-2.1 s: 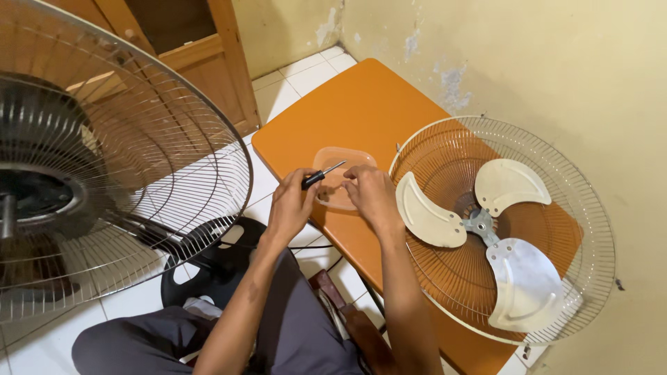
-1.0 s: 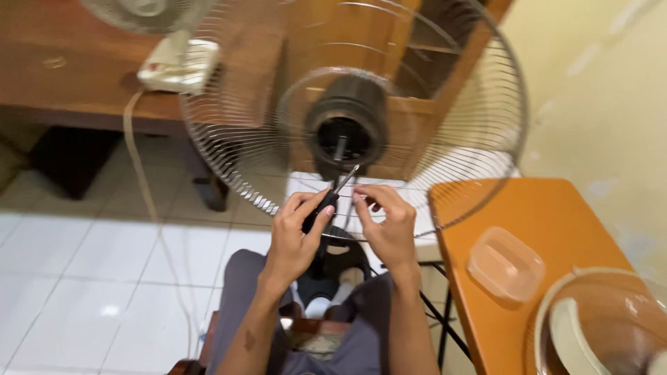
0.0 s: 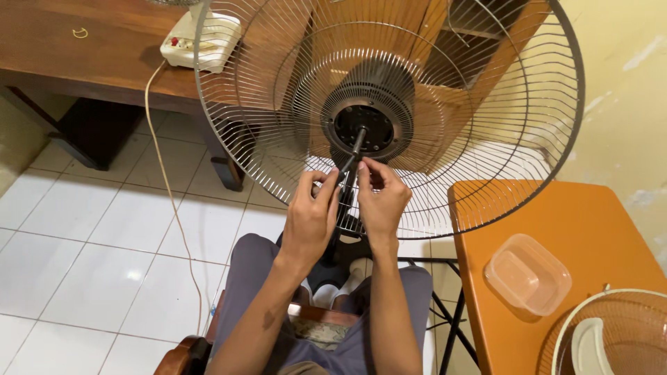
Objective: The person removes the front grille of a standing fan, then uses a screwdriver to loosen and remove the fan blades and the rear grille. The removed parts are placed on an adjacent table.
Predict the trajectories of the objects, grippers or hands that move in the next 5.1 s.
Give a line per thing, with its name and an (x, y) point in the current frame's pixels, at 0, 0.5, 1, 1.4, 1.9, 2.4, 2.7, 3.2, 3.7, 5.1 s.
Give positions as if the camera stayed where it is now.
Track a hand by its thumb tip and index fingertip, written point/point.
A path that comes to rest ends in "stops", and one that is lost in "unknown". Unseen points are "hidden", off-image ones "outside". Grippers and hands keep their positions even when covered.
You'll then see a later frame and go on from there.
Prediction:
left hand: (338, 192)/(336, 169) (346, 190)/(334, 173) (349, 185)/(335, 186) (345, 195)/(335, 182) (343, 197)/(329, 180) (349, 190)/(329, 182) (346, 195)/(334, 187) (345, 195)/(332, 190) (346, 199)/(334, 187) (351, 189)/(332, 180)
right hand: (362, 164)/(364, 156) (347, 163)/(358, 157) (352, 171)/(359, 151) (353, 167)/(355, 155) (354, 169)/(354, 152) (354, 168)/(356, 154) (355, 167)/(353, 152) stops

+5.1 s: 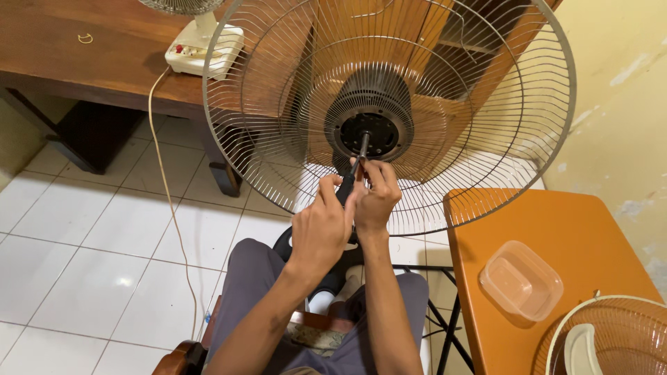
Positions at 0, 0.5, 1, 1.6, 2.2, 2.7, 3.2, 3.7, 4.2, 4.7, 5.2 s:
black-handled screwdriver: (348, 182) (347, 182) (349, 184) (348, 184) (350, 185) (354, 183) (352, 184) (354, 186) (356, 194) (358, 195) (359, 186)
left hand: (355, 194)/(337, 185) (352, 192)/(333, 189) (358, 195)/(336, 196) (352, 194)/(328, 198) (353, 196)/(335, 207) (359, 199)/(341, 200) (353, 191)/(334, 205) (355, 203)/(336, 213) (360, 217)/(350, 197) (363, 217)/(349, 196) (368, 210)/(351, 191)
right hand: (357, 169)/(359, 158) (356, 168)/(361, 159) (356, 167)/(362, 158) (359, 165)/(365, 158) (359, 164)/(365, 160) (359, 165)/(367, 160) (366, 167)/(371, 162) (359, 166)/(371, 164) (359, 172)/(366, 161) stops

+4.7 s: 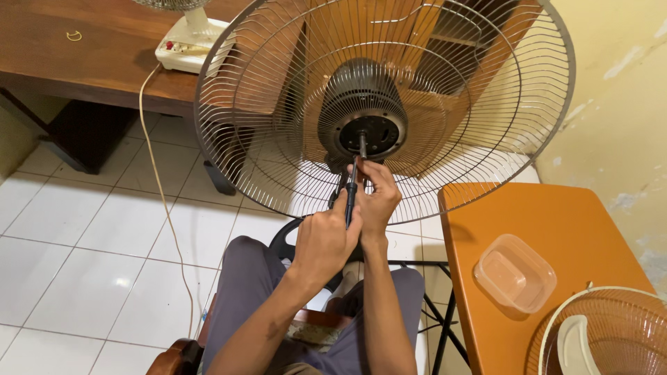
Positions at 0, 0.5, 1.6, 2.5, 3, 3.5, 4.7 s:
black-handled screwdriver: (352, 191) (353, 182) (349, 183) (345, 179) (342, 183) (341, 186) (375, 190)
dark metal wire rear fan grille: (369, 133) (369, 133) (381, 135) (387, 142) (386, 143) (383, 152) (379, 155)
left hand: (357, 213)/(343, 192) (363, 205)/(345, 187) (352, 202)/(337, 193) (345, 191)/(329, 195) (343, 202)/(328, 202) (343, 202)/(330, 202) (350, 229)/(339, 208)
right hand: (351, 172)/(356, 160) (352, 166)/(356, 155) (355, 162)/(364, 156) (354, 163)/(362, 157) (356, 165)/(359, 158) (355, 169)/(359, 157) (366, 178)/(367, 170)

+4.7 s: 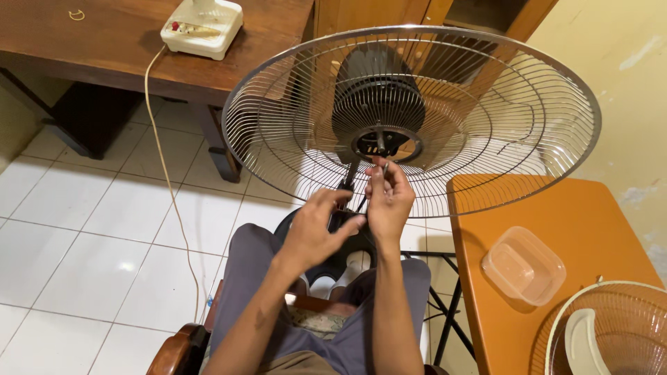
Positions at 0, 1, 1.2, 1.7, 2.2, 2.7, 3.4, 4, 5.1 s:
black-handled screwdriver: (381, 179) hidden hidden hidden hidden hidden hidden (460, 254) (530, 299)
dark metal wire rear fan grille: (387, 144) (389, 146) (387, 146) (384, 136) (376, 139) (371, 145) (371, 146) (366, 142) (366, 142)
left hand: (356, 218)/(344, 197) (369, 139)/(379, 125) (370, 141)/(380, 126) (371, 139)/(381, 118) (363, 133)/(382, 116) (334, 162)/(342, 147) (335, 154)/(337, 144) (436, 225)/(440, 217) (537, 295)/(553, 284)
right hand: (373, 167)/(373, 159) (362, 165)/(368, 150) (363, 168)/(369, 151) (363, 162)/(361, 156) (357, 158)/(360, 151) (346, 155)/(351, 149) (346, 155)/(350, 148) (445, 229)/(450, 225) (528, 287)/(556, 273)

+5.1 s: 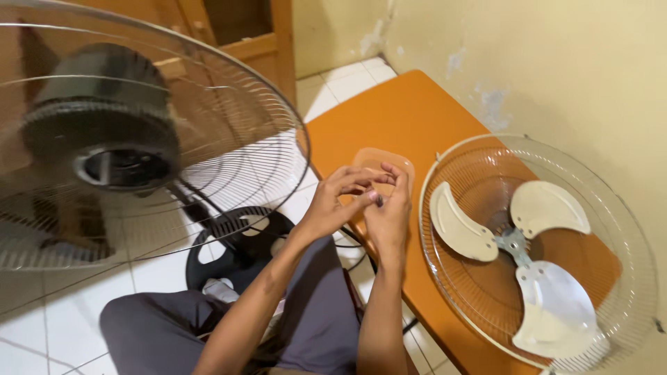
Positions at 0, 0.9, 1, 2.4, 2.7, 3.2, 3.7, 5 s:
black-handled screwdriver: (377, 199) (187, 182) (191, 172) (303, 154) (310, 152) (303, 159) (345, 165) (586, 292)
dark metal wire rear fan grille: (125, 167) (125, 167) (125, 167) (135, 141) (140, 140) (105, 158) (133, 89) (551, 112)
left hand: (371, 195)/(378, 178) (130, 181)/(130, 167) (124, 179)/(118, 162) (272, 184)/(256, 148) (293, 199)/(250, 139) (287, 200)/(253, 148) (312, 202)/(295, 136) (504, 281)/(586, 243)
right hand: (372, 190)/(385, 166) (176, 191)/(177, 186) (175, 181)/(176, 174) (276, 140)/(292, 124) (284, 138)/(283, 143) (278, 146)/(266, 149) (324, 145)/(304, 136) (588, 263)/(572, 245)

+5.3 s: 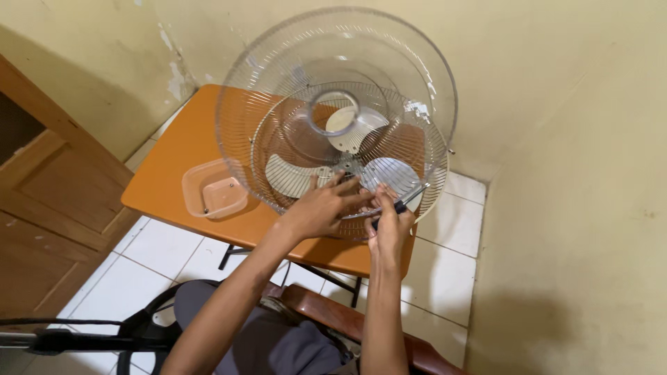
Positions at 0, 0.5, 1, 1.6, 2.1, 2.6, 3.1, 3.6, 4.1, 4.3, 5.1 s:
black-handled screwdriver: (399, 207) (396, 213) (367, 198) (297, 192) (168, 260) (42, 329) outside outside outside outside outside
dark metal wire rear fan grille: (333, 112) (370, 135) outside stops
left hand: (348, 224)/(372, 191) (343, 214)/(368, 198) (330, 241)/(350, 216) (270, 181)/(277, 176) (125, 280)/(129, 266) outside outside outside outside outside outside
right hand: (381, 190)/(379, 186) (381, 194)/(374, 199) (358, 196)/(369, 193) (292, 199)/(300, 191) (162, 268)/(157, 252) (45, 336)/(36, 326) outside (0, 311)/outside outside outside outside

